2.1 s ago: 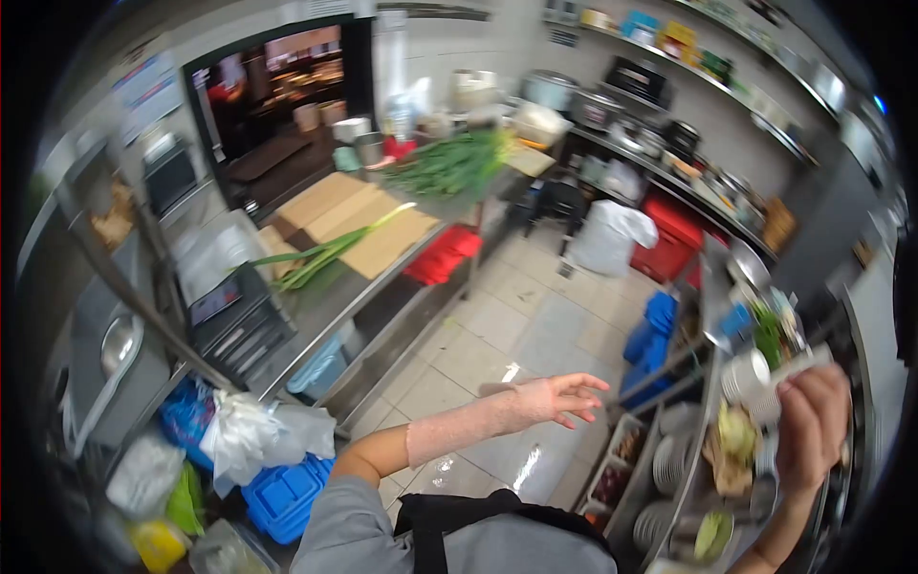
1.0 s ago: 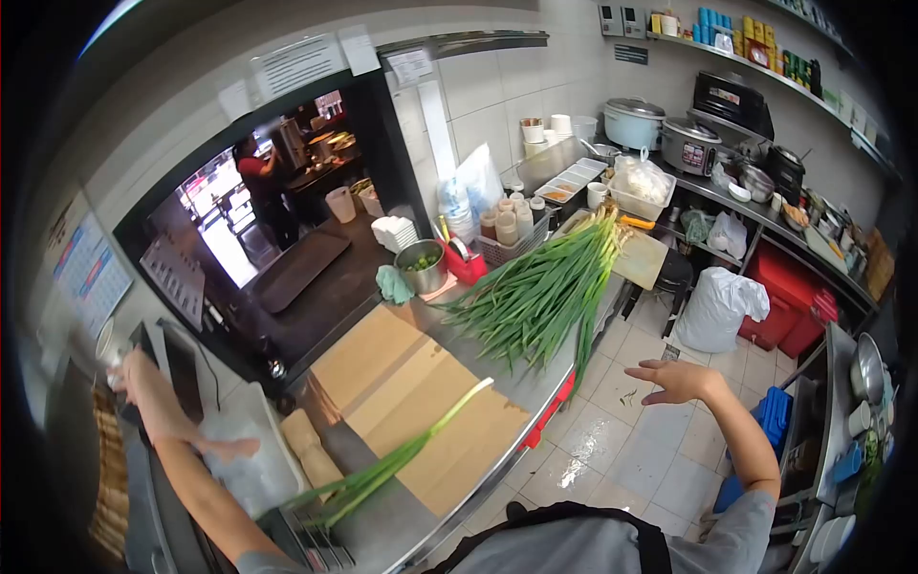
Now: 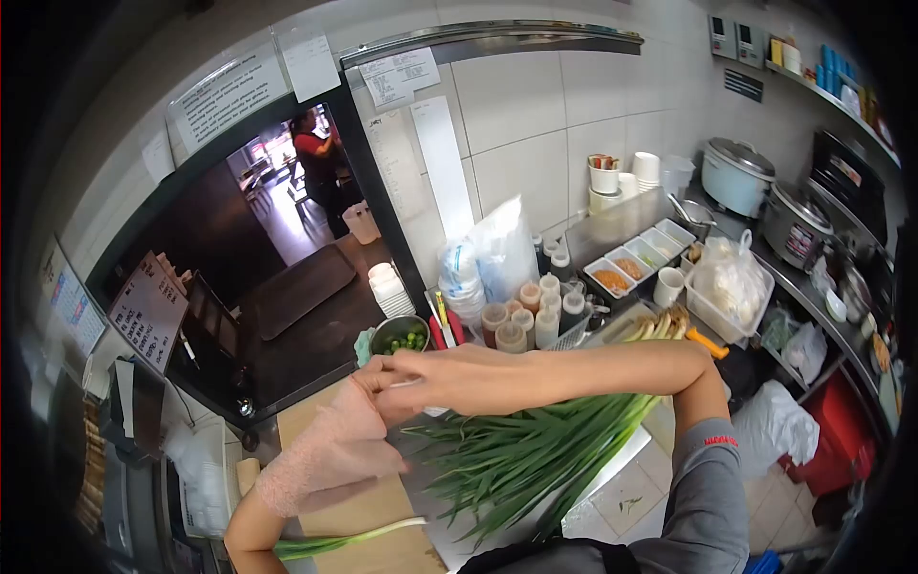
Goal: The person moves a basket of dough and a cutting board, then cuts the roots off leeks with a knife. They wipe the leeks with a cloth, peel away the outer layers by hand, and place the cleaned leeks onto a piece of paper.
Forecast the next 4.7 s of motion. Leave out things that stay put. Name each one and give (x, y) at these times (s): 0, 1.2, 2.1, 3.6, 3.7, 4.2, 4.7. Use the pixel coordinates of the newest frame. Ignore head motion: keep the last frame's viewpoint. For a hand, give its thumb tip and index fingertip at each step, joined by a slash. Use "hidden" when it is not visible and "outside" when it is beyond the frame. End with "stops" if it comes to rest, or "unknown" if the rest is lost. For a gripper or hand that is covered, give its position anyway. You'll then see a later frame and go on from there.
pink cloth: (330, 452) outside outside stops
small white paper ticket: (402, 382) (409, 86) (263, 156) hidden hidden hidden hidden
left hand: (421, 414)/(426, 390) (388, 552)/(390, 559) (205, 563)/(191, 572) (193, 567)/(187, 568) (212, 571)/(192, 559) outside/(204, 561) outside/(204, 561)
right hand: (435, 399)/(383, 402) (405, 109)/(406, 107) (452, 468)/(440, 455) (700, 444)/(691, 426) (695, 449)/(684, 431) (689, 454)/(679, 435) (686, 457)/(675, 440)

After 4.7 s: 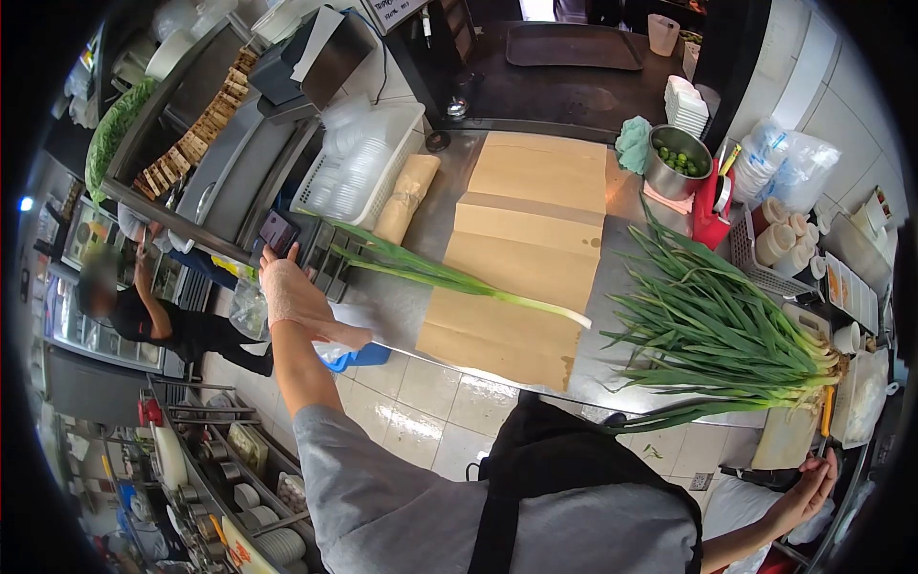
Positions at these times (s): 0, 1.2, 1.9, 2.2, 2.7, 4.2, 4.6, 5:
pink cloth: (301, 301) (504, 419) (750, 443) (736, 415) (751, 428) (741, 468) (755, 474) (752, 455)
leek: hidden hidden (804, 420) (790, 410) (790, 418) (784, 441) (784, 440) (802, 439)
left hand: (304, 275)/(297, 245) (521, 323)/(518, 291) (777, 424)/(783, 416) (768, 417)/(779, 400) (770, 428)/(783, 414) (765, 452)/(776, 440) (774, 468)/(784, 439) (770, 459)/(778, 432)
right hand: (824, 469)/(829, 448) (840, 469)/(828, 467) (804, 426)/(807, 420) (798, 427)/(801, 421) (812, 419)/(814, 412) (819, 409)/(820, 408) (822, 404)/(823, 403) (820, 414)/(818, 408)

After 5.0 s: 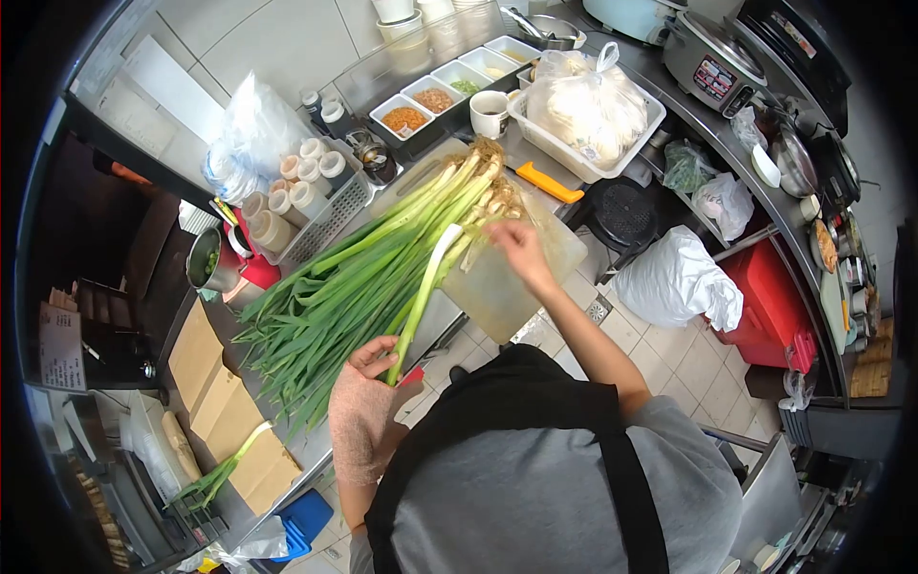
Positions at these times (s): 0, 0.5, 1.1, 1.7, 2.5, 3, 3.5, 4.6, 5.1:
pink cloth: (366, 419) (372, 406) (357, 426) (328, 548) (337, 562) (340, 500) (315, 526) (423, 360) (428, 362)
knife with orange handle: (531, 174) (531, 174) (531, 174) (531, 174) (531, 174) (531, 174) (531, 174) (537, 171) (598, 221)
leek: (404, 342) (405, 319) (403, 337) (305, 482) (207, 488) (227, 476) (229, 468) stops
left hand: (419, 381)/(402, 350) (415, 343)/(409, 329) (413, 381)/(401, 350) (323, 493)/(299, 477) (265, 535)/(263, 525) (270, 473)/(275, 462) (262, 487)/(257, 473) (421, 272)/(415, 251) (435, 291)/(430, 266)
right hand: (490, 232)/(485, 229) (432, 298)/(428, 304) (462, 268)/(452, 241) (325, 437)/(305, 442) (226, 457)/(217, 454) (253, 454)/(249, 456) (261, 467)/(254, 465) (548, 190)/(551, 175) (608, 258)/(609, 257)

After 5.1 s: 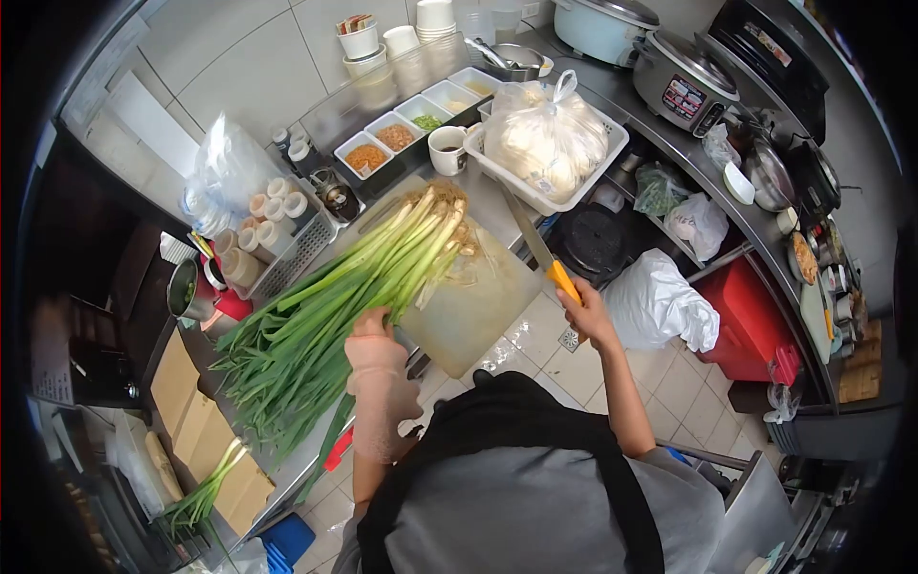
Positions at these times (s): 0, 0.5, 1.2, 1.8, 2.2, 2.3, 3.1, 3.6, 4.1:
pink cloth: (382, 395) (378, 373) (390, 402) (387, 399) (387, 394) (385, 391) (371, 388) (379, 398) (379, 396)
knife with orange handle: (545, 255) (535, 274) (534, 289) (538, 290) (524, 286) (523, 282) (509, 282) (537, 255) (492, 210)
left hand: (388, 328)/(382, 304) (382, 308)/(377, 285) (411, 348)/(410, 321) (421, 345)/(422, 310) (418, 343)/(427, 307) (418, 342)/(427, 307) (400, 337)/(408, 303) (404, 342)/(403, 314) (408, 341)/(402, 323)
right hand: (556, 292)/(559, 290) (550, 308)/(553, 316) (554, 331)/(551, 326) (573, 331)/(557, 296) (569, 325)/(549, 292) (568, 315)/(545, 286) (545, 323)/(526, 288) (555, 280)/(554, 256) (509, 235)/(497, 211)

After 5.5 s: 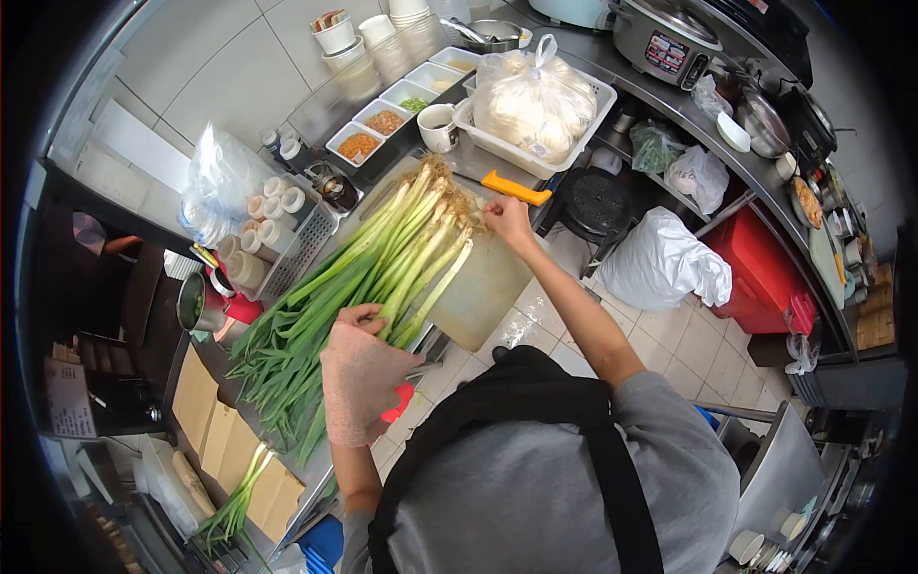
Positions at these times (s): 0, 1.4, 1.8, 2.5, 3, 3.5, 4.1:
pink cloth: (361, 380) (341, 406) (352, 364) (438, 278) (400, 263) (407, 239) (361, 251)
leek: (390, 309) (331, 305) (338, 281) (328, 293) (375, 279) (360, 354) (306, 398)
left hand: (410, 353)/(392, 322) (337, 317)/(330, 304) (336, 311)/(338, 289) (330, 299)/(340, 283) (381, 318)/(362, 298) (363, 367)/(381, 353) (281, 390)/(315, 344)
right hand: (485, 217)/(485, 214) (369, 389)/(356, 398) (414, 364)/(360, 346) (405, 296)/(393, 283) (359, 232)/(370, 255) (377, 179)/(396, 210) (296, 271)/(283, 269)

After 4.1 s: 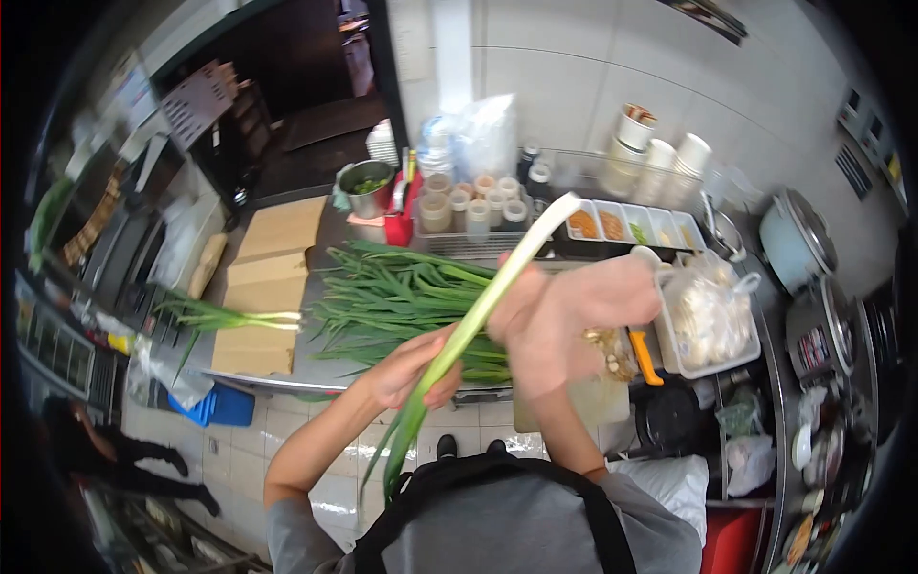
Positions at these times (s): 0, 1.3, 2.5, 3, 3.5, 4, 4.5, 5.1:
pink cloth: (574, 316) (322, 325) (299, 340) (315, 358) (479, 451) (607, 507) (615, 478) (569, 435)
leek: (448, 356) (253, 340) (225, 331) (191, 311) (243, 304) (250, 314) stops
leek: (486, 373) (486, 373) (486, 373) (486, 373) (486, 373) (486, 373) (478, 353) (491, 350)
left hand: (441, 333)/(481, 330) (275, 356)/(256, 297) (241, 351)/(241, 319) (187, 324)/(194, 303) (230, 300)/(238, 279) (473, 381)/(481, 367) (483, 376)/(487, 365) (509, 380)/(512, 381)
right hand: (525, 279)/(514, 266) (318, 279)/(305, 263) (292, 296)/(282, 288) (324, 308)/(301, 311) (480, 427)/(511, 402) (642, 516)/(640, 493) (587, 475)/(605, 467) (550, 428)/(556, 415)

